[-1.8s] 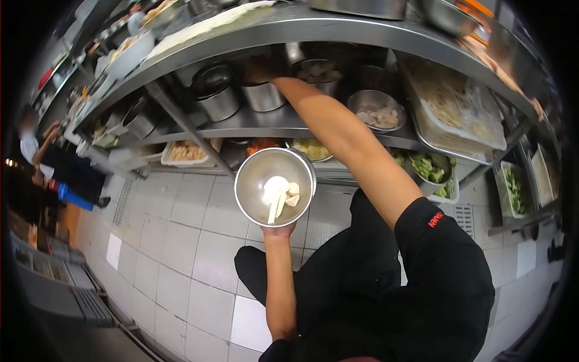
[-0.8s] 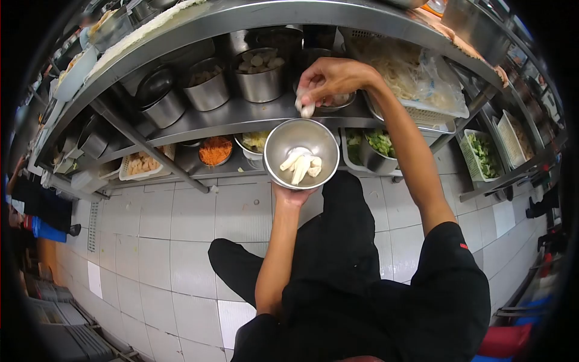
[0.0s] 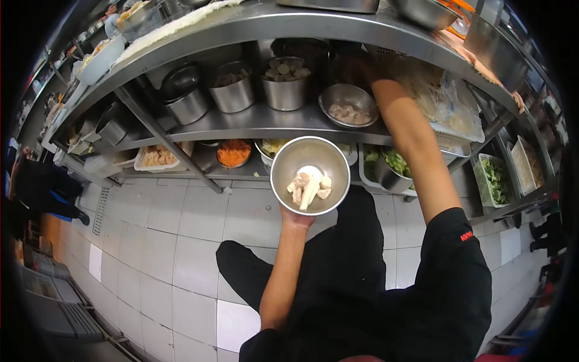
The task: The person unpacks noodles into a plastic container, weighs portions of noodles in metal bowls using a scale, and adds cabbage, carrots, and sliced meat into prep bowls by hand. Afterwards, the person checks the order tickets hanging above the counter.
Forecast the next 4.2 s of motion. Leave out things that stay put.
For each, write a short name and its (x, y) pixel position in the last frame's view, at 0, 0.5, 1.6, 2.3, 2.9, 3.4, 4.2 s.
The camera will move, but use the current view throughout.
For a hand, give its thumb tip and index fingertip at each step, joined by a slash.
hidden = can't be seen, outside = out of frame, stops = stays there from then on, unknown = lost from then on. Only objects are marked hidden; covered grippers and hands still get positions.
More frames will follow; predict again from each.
small steel bowl of sliced ingredients: (310, 176) (297, 172) outside outside stops
steel bowl of cabbage and carrots: hidden hidden (132, 12) (156, 5) stops
handful of sliced meat: hidden (296, 162) outside outside stops
left hand: (288, 177)/(303, 167) (273, 176)/(293, 164) (106, 27)/(124, 34) (123, 17)/(129, 27) unknown
right hand: (332, 61)/(334, 51) (305, 159)/(283, 146) outside outside unknown

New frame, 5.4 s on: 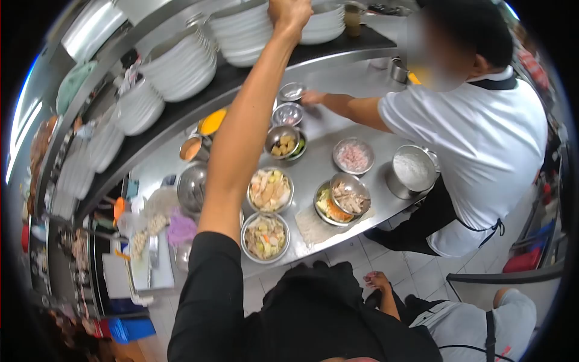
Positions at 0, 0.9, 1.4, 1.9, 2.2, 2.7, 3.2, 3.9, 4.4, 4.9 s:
white paper order ticket: hidden hidden hidden hidden (438, 0) (438, 0) outside outside outside outside
left hand: outside/(306, 6) (34, 102)/(35, 100) (44, 98)/(46, 94) (57, 87)/(58, 79) outside outside outside outside/(365, 0) outside outside
right hand: (366, 276)/(367, 275) (362, 262)/(361, 262) (355, 289)/(354, 290) (359, 285)/(363, 281) (371, 275)/(375, 268) (376, 291)/(381, 287) (384, 285)/(386, 279) (374, 273)/(378, 270) (376, 269)/(381, 266) (371, 270)/(376, 266)

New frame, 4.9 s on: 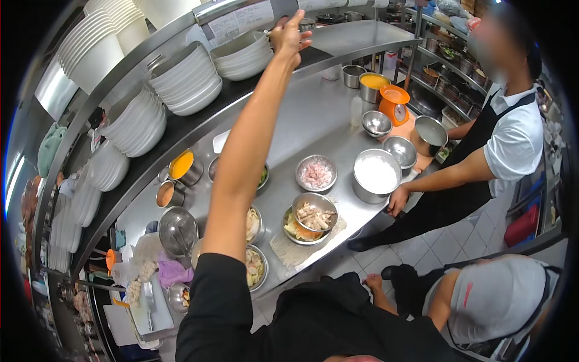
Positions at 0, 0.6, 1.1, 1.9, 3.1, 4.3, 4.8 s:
white paper order ticket: (309, 4) (284, 12) hidden hidden hidden hidden hidden
white paper order ticket: hidden outside outside (307, 17) hidden hidden hidden
white paper order ticket: hidden outside outside outside (329, 3) outside outside
white paper order ticket: hidden hidden outside outside outside outside (410, 1)
left hand: (303, 10)/(288, 16) (276, 10)/(279, 19) (338, 1)/(317, 5) (302, 11)/(303, 21) outside/(319, 6) (351, 2)/(346, 13) (414, 2)/(401, 4)
right hand: (362, 278)/(366, 274) (362, 285)/(368, 283) (368, 284)/(369, 284) (379, 281)/(375, 280) (398, 258)/(393, 259) (402, 244)/(398, 243) (398, 222)/(391, 224)

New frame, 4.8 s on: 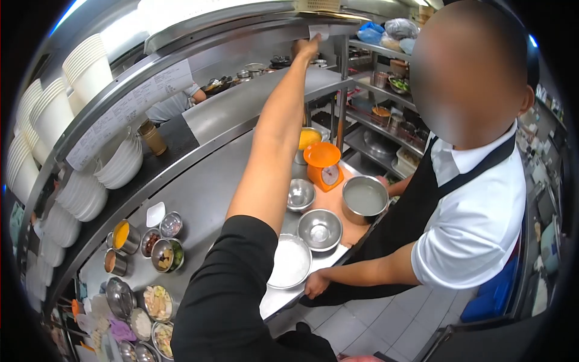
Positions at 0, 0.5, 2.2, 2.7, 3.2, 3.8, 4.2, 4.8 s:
white paper order ticket: (318, 32) (219, 63) (224, 58) (224, 58) (224, 58) (224, 58) (221, 61) (211, 59)
left hand: (322, 33)/(309, 40) (208, 60)/(219, 66) outside outside (171, 141)/(180, 131) (210, 70)/(213, 72) (207, 70)/(211, 73) (204, 86)/(200, 85)
right hand: (326, 300)/(319, 302) (343, 328)/(339, 329) (331, 256)/(329, 256) (350, 186)/(350, 184) (220, 293)/(218, 291) (245, 341)/(242, 338) (263, 328)/(261, 318) (265, 319)/(262, 308)

